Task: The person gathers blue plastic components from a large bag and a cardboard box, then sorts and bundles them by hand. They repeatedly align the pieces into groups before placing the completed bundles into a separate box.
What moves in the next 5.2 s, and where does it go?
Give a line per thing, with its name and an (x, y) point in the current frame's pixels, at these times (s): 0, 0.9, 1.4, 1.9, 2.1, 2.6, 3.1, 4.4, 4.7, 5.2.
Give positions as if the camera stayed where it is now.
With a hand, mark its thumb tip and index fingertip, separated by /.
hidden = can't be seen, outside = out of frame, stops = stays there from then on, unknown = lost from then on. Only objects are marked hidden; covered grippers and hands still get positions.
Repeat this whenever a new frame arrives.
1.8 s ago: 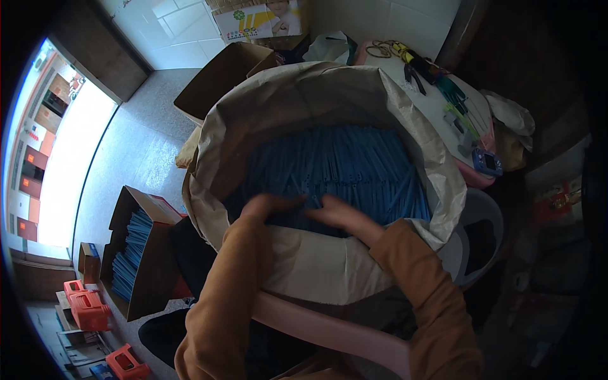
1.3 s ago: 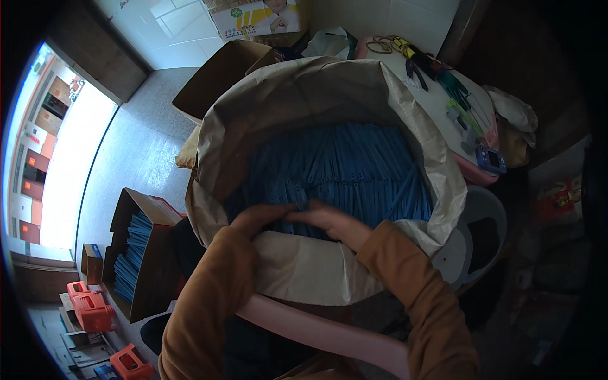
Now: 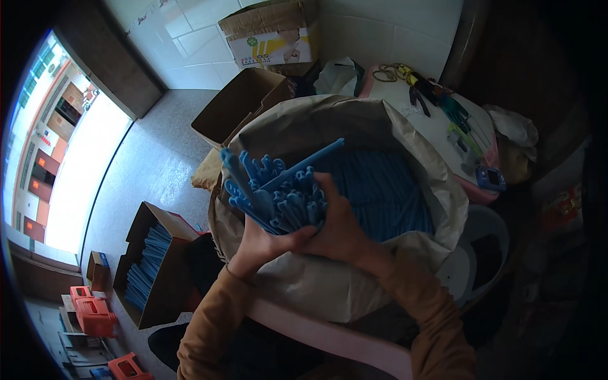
large bundle of blue plastic strips: (280, 198) (122, 313) (161, 295) (184, 296) (183, 300) (189, 303) (178, 321) (249, 332) (245, 330) (244, 345)
left hand: (314, 231)/(292, 182) (125, 321)/(117, 292) (180, 311)/(158, 282) (204, 314)/(178, 279) (204, 317)/(176, 277) (213, 320)/(190, 288) (205, 346)/(175, 311) (268, 356)/(232, 319) (266, 355)/(233, 315) (261, 367)/(216, 321)
right hand: (283, 248)/(302, 180) (145, 336)/(111, 288) (187, 322)/(163, 274) (203, 321)/(190, 272) (200, 326)/(182, 271) (207, 326)/(184, 285) (201, 350)/(180, 300) (258, 347)/(235, 318) (253, 356)/(239, 310) (258, 364)/(242, 318)

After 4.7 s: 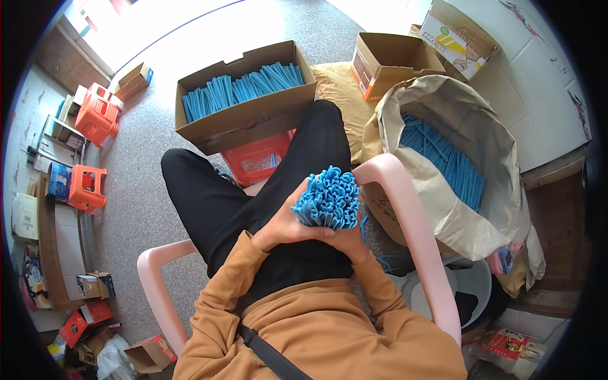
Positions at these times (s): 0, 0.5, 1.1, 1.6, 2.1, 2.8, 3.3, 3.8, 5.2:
large bundle of blue plastic strips: (328, 200) (323, 212) (309, 182) (292, 220) (287, 235) (307, 223) (302, 212) (306, 210) (309, 209)
left hand: (332, 237)/(328, 180) (326, 245)/(319, 171) (320, 221)/(315, 172) (297, 220)/(301, 203) (304, 248)/(277, 201) (319, 227)/(295, 190) (317, 204)/(289, 178) (318, 197)/(288, 175) (324, 211)/(289, 165)
right hand: (305, 233)/(335, 180) (308, 244)/(344, 186) (300, 223)/(329, 168) (297, 226)/(310, 189) (311, 227)/(298, 209) (325, 220)/(322, 207) (318, 209)/(334, 191) (319, 204)/(325, 193) (332, 201)/(334, 202)

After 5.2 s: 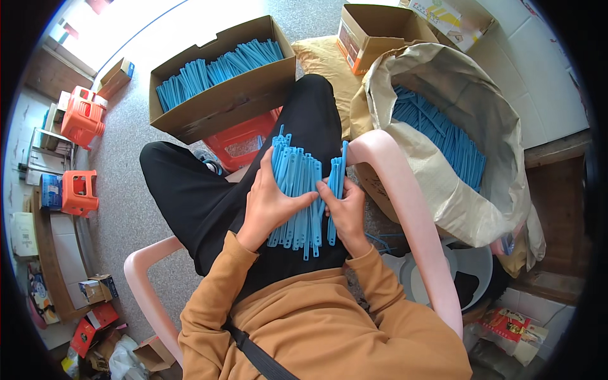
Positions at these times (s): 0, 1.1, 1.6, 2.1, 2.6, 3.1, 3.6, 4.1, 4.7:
large bundle of blue plastic strips: (295, 195) (290, 195) (288, 196) (287, 196) (288, 198) (286, 197) (286, 200) (286, 202) (283, 204)
small bundle of blue plastic strips: (336, 190) (327, 185) (329, 184) (324, 183) (320, 183) (324, 181) (313, 181) (303, 175) (309, 179)
right hand: (320, 184)/(322, 185) (313, 182)/(314, 183) (310, 180)/(314, 183) (302, 180)/(309, 180) (298, 178)/(300, 161) (309, 171)/(312, 159) (288, 174)/(296, 161) (275, 179)/(288, 166) (289, 177)/(291, 166)

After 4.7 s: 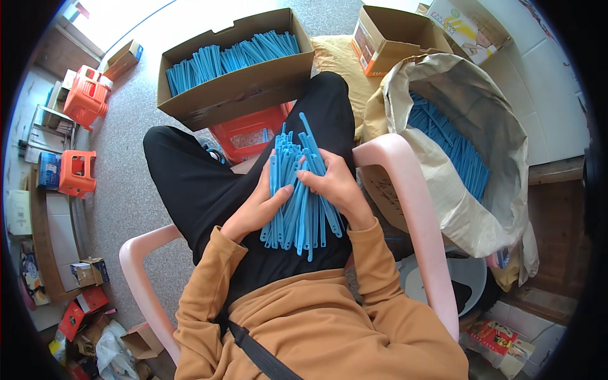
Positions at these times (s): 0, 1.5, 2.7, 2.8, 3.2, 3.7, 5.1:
left hand: (290, 187)/(275, 152) (298, 188)/(282, 150) (292, 191)/(276, 150) (292, 192)/(274, 150) (293, 189)/(282, 153) (294, 192)/(283, 153) (285, 184)/(285, 164)

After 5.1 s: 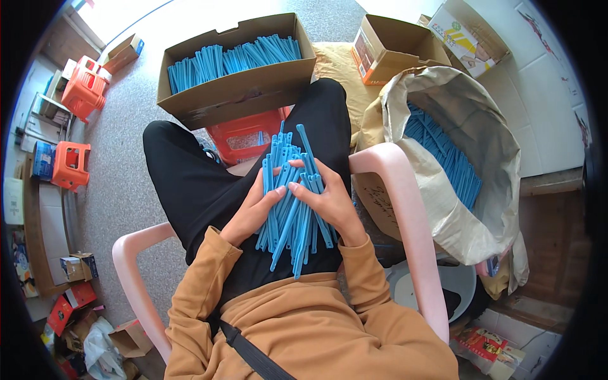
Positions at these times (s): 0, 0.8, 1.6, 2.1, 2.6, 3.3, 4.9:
large bundle of blue plastic strips: (283, 199) (291, 197) (292, 199) (291, 201) (292, 202) (289, 202) (310, 176)
small bundle of blue plastic strips: (313, 188) (322, 189) (324, 186) (328, 189) (326, 187) (325, 188) (321, 271)
left hand: (282, 187)/(282, 168) (288, 186)/(289, 172) (297, 193)/(290, 167) (293, 194)/(290, 162) (297, 200)/(298, 164) (294, 192)/(295, 161) (323, 201)/(318, 143)
right hand: (292, 186)/(293, 168) (301, 185)/(304, 171) (301, 186)/(309, 176) (307, 187)/(308, 163) (304, 182)/(308, 168) (301, 191)/(309, 177) (289, 265)/(298, 259)

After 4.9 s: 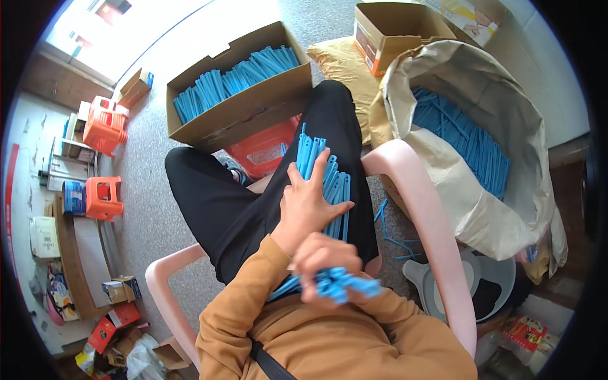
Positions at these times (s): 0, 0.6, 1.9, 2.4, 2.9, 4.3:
large bundle of blue plastic strips: (323, 185) (300, 195) (299, 201) (299, 200) (298, 201) (291, 210)
small bundle of blue plastic strips: (333, 284) (260, 276) (330, 145) (338, 130) (344, 135) (332, 201)
left hand: (341, 207)/(326, 150) (315, 204)/(307, 147) (315, 199)/(297, 146) (316, 199)/(297, 147) (315, 200)/(294, 148) (301, 216)/(268, 147)
right hand: (302, 279)/(307, 274) (260, 282)/(253, 254) (309, 146)/(313, 116) (313, 130)/(326, 106) (314, 134)/(328, 106) (310, 201)/(316, 190)

